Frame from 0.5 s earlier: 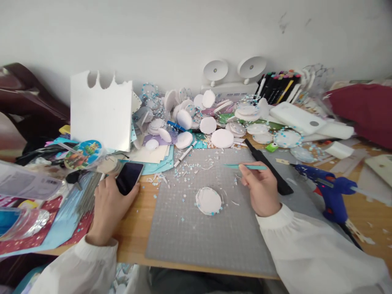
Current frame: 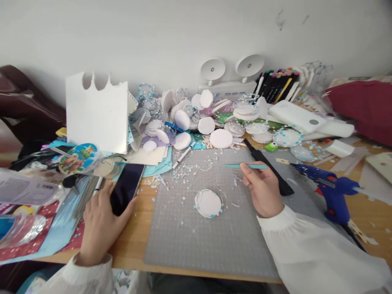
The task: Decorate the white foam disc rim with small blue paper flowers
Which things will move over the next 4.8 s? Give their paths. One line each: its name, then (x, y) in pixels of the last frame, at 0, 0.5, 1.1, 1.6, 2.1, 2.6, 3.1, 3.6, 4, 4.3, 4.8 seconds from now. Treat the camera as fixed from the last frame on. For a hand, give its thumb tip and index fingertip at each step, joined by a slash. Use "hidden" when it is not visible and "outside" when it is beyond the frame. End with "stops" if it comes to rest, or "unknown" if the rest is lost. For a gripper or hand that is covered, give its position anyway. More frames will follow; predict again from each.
left hand: (135, 198)/(114, 182) (125, 214)/(115, 201) (119, 218)/(116, 207) (116, 216)/(112, 208) (89, 224)/(117, 244) (135, 186)/(129, 179) (108, 186)/(121, 180) (119, 186)/(126, 178) (116, 193)/(126, 187) (121, 181)/(126, 170) (104, 200)/(120, 195)

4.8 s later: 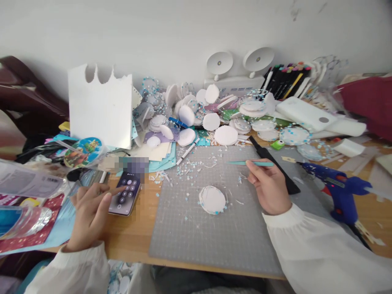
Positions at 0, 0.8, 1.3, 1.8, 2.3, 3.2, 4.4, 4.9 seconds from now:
left hand: (109, 194)/(124, 189) (117, 202)/(128, 190) (121, 196)/(131, 189) (107, 195)/(88, 223) (105, 198)/(89, 228) (92, 190)/(94, 210) (143, 176)/(121, 166) (145, 176)/(123, 167)

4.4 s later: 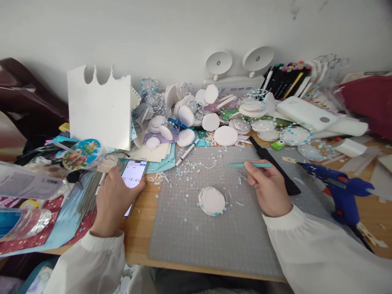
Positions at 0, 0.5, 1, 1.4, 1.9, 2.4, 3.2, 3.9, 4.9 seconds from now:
white foam disc with wire and blue flowers: (212, 201) (212, 201) (212, 201) (211, 203) (213, 204) (213, 212) (217, 213) (202, 204) (214, 204)
teal tweezers: (251, 165) (250, 164) (250, 163) (244, 162) (233, 166) (237, 163) (242, 163) (233, 180) (240, 174)
left hand: (143, 178)/(120, 167) (144, 177)/(122, 168) (222, 225)/(210, 179) (213, 215)/(212, 187) (217, 225)/(215, 192) (217, 232)/(218, 195) (220, 227)/(215, 205) (204, 217)/(201, 191) (217, 238)/(216, 192)
right hand: (245, 163)/(252, 166) (246, 163)/(251, 165) (247, 161)/(251, 166) (241, 160)/(245, 162) (229, 166)/(233, 165) (234, 163)/(237, 162) (240, 161)/(244, 162) (227, 182)/(232, 180) (238, 176)/(243, 175)

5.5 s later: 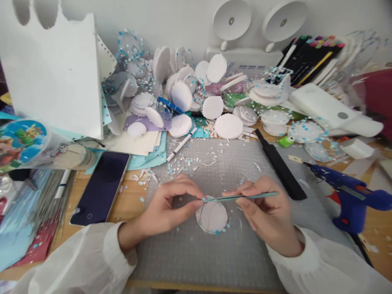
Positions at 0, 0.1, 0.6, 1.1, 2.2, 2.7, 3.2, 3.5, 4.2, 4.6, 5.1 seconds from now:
teal tweezers: (241, 197) (241, 197) (243, 195) (242, 196) (184, 221) (179, 225) (178, 227) (179, 226) stops
blue hot glue gun: (350, 194) (350, 194) (350, 194) (350, 194) (350, 194) (350, 194) (356, 179) (361, 167) (258, 181) stops
small blue paper flower: (204, 200) (203, 200) (205, 201) (207, 203) (177, 191) (190, 184) (195, 185) (197, 185) (200, 188) stops
left hand: (202, 204)/(207, 204) (203, 204)/(207, 204) (203, 203)/(207, 206) (206, 206)/(210, 210) (191, 208)/(174, 229) (193, 199)/(187, 219) (197, 200)/(187, 220) (197, 202)/(186, 221) (200, 203)/(188, 225) stops
right hand: (240, 199)/(245, 197) (239, 198)/(244, 197) (244, 197)/(247, 193) (241, 197)/(247, 194) (194, 263)/(183, 256) unknown

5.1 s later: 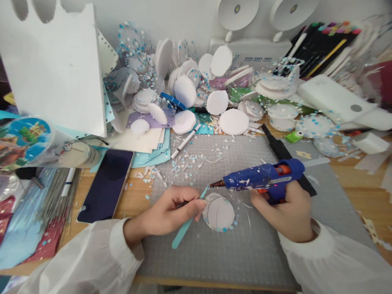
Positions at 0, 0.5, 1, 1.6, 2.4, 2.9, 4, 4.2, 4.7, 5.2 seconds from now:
white foam disc with wire and blue flowers: (220, 213) (220, 213) (220, 213) (220, 213) (220, 213) (211, 208) (211, 212) stops
teal tweezers: (187, 221) (187, 222) (182, 222) (186, 225) (307, 178) (282, 185) (275, 192) (272, 191) (260, 186) (251, 185)
blue hot glue gun: (264, 178) (273, 171) (286, 164) stops
small blue paper flower: (208, 186) (207, 187) (198, 181) (216, 175) (246, 166) (234, 191) (229, 195) (228, 197) (226, 200) (225, 202)
left hand: (211, 201)/(195, 224) (209, 202)/(195, 224) (200, 193)/(192, 218) (192, 186)/(191, 210) (212, 196)/(213, 196) (196, 190)/(194, 204) (195, 191)/(193, 208) (195, 191)/(193, 207) (193, 193)/(191, 208) (194, 194)/(192, 209)
right hand: (255, 187)/(266, 193) (254, 179)/(266, 178) (277, 173)/(288, 168) (261, 227)/(251, 222) (278, 172)/(290, 173) (262, 186)/(269, 187) (252, 194)/(257, 193) (251, 196)/(256, 193) (247, 190)/(249, 189) (245, 186)/(243, 188)

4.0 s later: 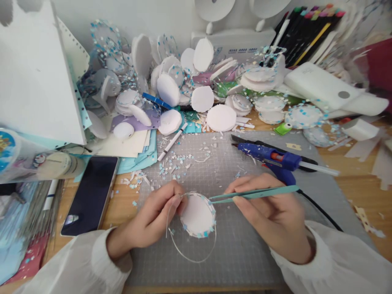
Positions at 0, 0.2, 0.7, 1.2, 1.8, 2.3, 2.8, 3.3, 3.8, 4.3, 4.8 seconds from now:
white foam disc with wire and blue flowers: (198, 216) (198, 216) (198, 216) (198, 216) (198, 217) (198, 217) (198, 221) (203, 228) (201, 239) stops
teal tweezers: (256, 194) (254, 192) (243, 187) (236, 186) (238, 186) (246, 178) (247, 187) (218, 169) (215, 160) (229, 167) (235, 191)
left hand: (178, 197)/(178, 214) (178, 196)/(178, 213) (177, 198)/(176, 214) (177, 199)/(177, 215) (177, 199)/(176, 214) (176, 199)/(175, 215) (179, 200)/(176, 217) (190, 223)/(185, 232) (196, 228)/(196, 234) (187, 200)/(192, 204) (189, 194)/(192, 178)
right hand: (235, 196)/(238, 196) (234, 197)/(237, 195) (231, 192)/(233, 191) (228, 188)/(228, 189) (230, 187)/(230, 188) (242, 178)/(240, 180) (227, 185)/(234, 185) (207, 168)/(209, 170) (201, 160)/(203, 163) (214, 166)/(216, 168) (221, 191)/(231, 195)

